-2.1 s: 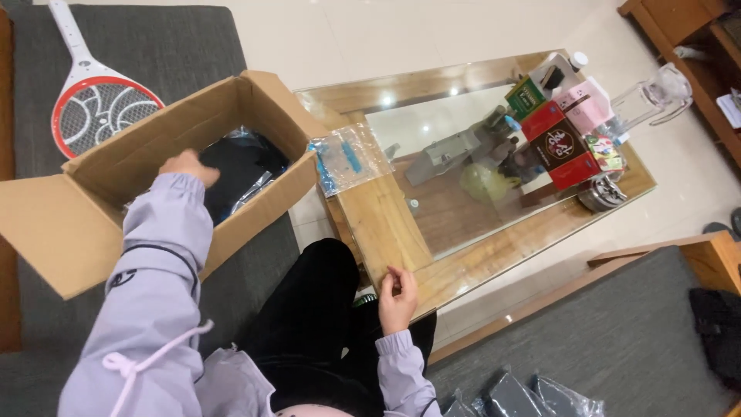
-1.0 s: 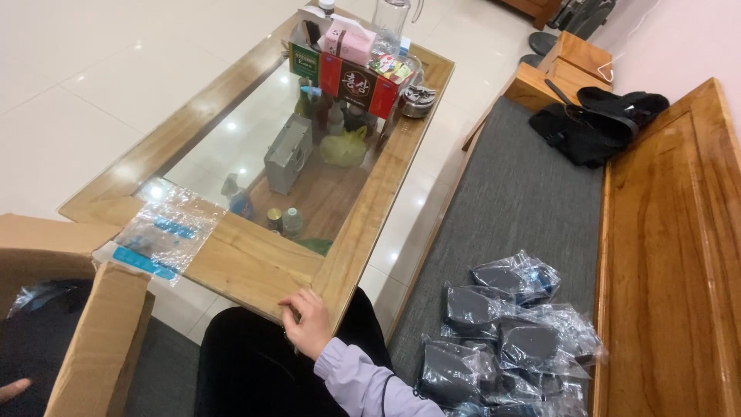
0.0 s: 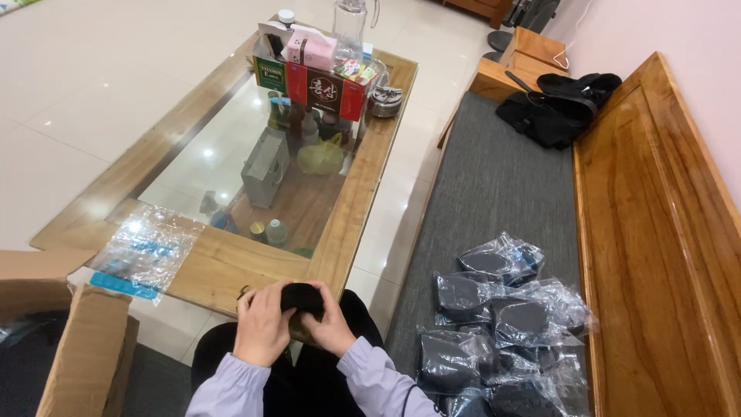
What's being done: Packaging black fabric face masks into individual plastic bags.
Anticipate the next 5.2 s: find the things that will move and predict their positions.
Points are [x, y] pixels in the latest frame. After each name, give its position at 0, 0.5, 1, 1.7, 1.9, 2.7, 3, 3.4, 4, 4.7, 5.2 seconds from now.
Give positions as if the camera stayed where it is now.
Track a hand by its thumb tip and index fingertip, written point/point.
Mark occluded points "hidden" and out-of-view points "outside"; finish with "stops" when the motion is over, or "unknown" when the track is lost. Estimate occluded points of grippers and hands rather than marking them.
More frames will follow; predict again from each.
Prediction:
stack of black face masks: [294, 299] [294, 302] [304, 272] [271, 295] [269, 295] [239, 307] [235, 310] [259, 302] [259, 302] [258, 302] [252, 308]
black fabric face mask: hidden hidden hidden hidden hidden [298, 275] [309, 277] [310, 275] [317, 270] stops
left hand: [288, 311]/[292, 287] [277, 324]/[294, 285] [294, 321]/[276, 307] [285, 305]/[276, 293] [285, 305]/[274, 293] [262, 316]/[248, 305] [253, 317]/[237, 308] [277, 311]/[261, 300] stops
right hand: [305, 314]/[304, 290] [305, 310]/[305, 291] [310, 287]/[319, 269] [295, 300]/[312, 266] [296, 301]/[307, 270] [315, 279]/[317, 283] [324, 279]/[329, 276] [322, 281]/[325, 270] [300, 292]/[302, 272] [288, 304]/[291, 280] [290, 301]/[291, 298]

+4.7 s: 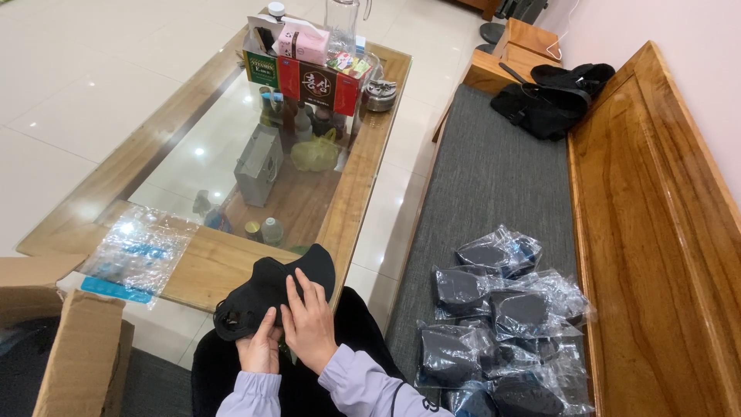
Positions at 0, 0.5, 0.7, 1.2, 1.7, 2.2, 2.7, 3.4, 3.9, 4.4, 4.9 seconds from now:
stack of black face masks: [255, 301] [249, 308] [246, 312] [227, 305] [254, 302] [254, 305] [254, 303] [248, 312] [231, 312] [249, 305] [250, 305]
black fabric face mask: hidden [265, 295] [269, 291] [310, 270] [308, 270] [310, 264] [318, 264] [318, 264] hidden hidden hidden
black fabric face mask: hidden hidden hidden hidden hidden hidden hidden [267, 291] [310, 273] stops
left hand: [275, 310]/[261, 298] [276, 312]/[262, 298] [274, 313]/[255, 299] [247, 313]/[231, 303] [272, 311]/[254, 297] [272, 313]/[251, 299] [275, 312]/[258, 299] [277, 315]/[262, 301] [252, 320]/[235, 311] [269, 316]/[249, 304] [268, 315]/[248, 303]
right hand: [286, 304]/[288, 278] [288, 299]/[289, 297] [294, 292]/[297, 290] [330, 271]/[332, 275] [319, 282]/[328, 262] [317, 280]/[324, 264] [284, 305]/[291, 276] [295, 294]/[295, 290] [324, 279]/[328, 275] [324, 280]/[328, 263] [321, 280]/[322, 268]

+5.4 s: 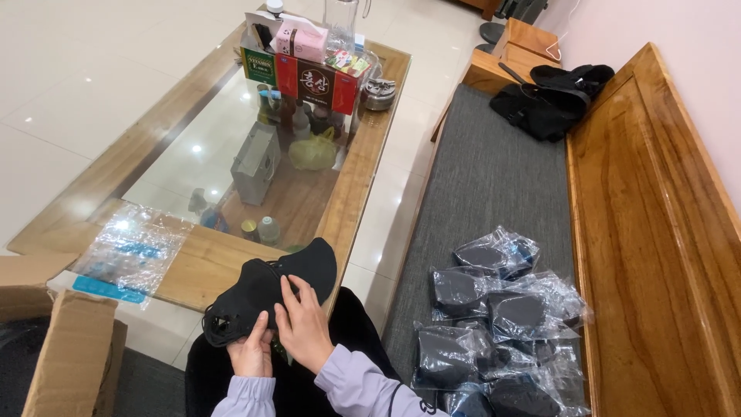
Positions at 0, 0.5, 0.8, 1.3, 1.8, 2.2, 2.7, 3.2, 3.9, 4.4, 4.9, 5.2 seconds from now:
stack of black face masks: [244, 303] [244, 305] [243, 305] [244, 305] [243, 303] [242, 305] [240, 304] [243, 306] [239, 313] [228, 305] [246, 302] [247, 301]
black fabric face mask: hidden hidden hidden hidden hidden hidden hidden [258, 293] [264, 288] [305, 268] stops
left hand: [267, 314]/[250, 303] [267, 314]/[250, 301] [267, 314]/[251, 303] [267, 314]/[250, 301] [267, 315]/[253, 302] [268, 315]/[250, 301] [268, 316]/[248, 302] [268, 315]/[250, 302] [264, 316]/[243, 302] [250, 314]/[229, 302] [265, 312]/[243, 299] [265, 312]/[244, 298]
right hand: [278, 305]/[283, 278] [276, 308]/[278, 294] [277, 304]/[276, 296] [276, 305]/[272, 279] [267, 295]/[267, 270] [262, 287]/[260, 261] [267, 286]/[272, 279] [269, 290]/[280, 289] [290, 286]/[295, 289] [322, 272]/[327, 268] [324, 272]/[335, 250] [321, 273]/[331, 251]

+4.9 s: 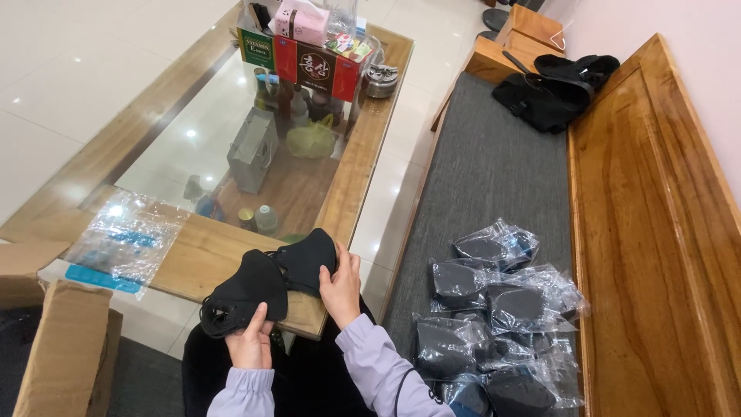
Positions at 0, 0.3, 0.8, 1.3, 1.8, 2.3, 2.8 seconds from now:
black fabric face mask: hidden hidden hidden hidden [259, 291] [304, 264] [305, 267]
right hand: [324, 266]/[336, 243] [322, 267]/[331, 245] [289, 285]/[291, 263] [275, 305]/[282, 274] [285, 297]/[285, 291] [324, 272]/[324, 271] [318, 283]/[328, 257]

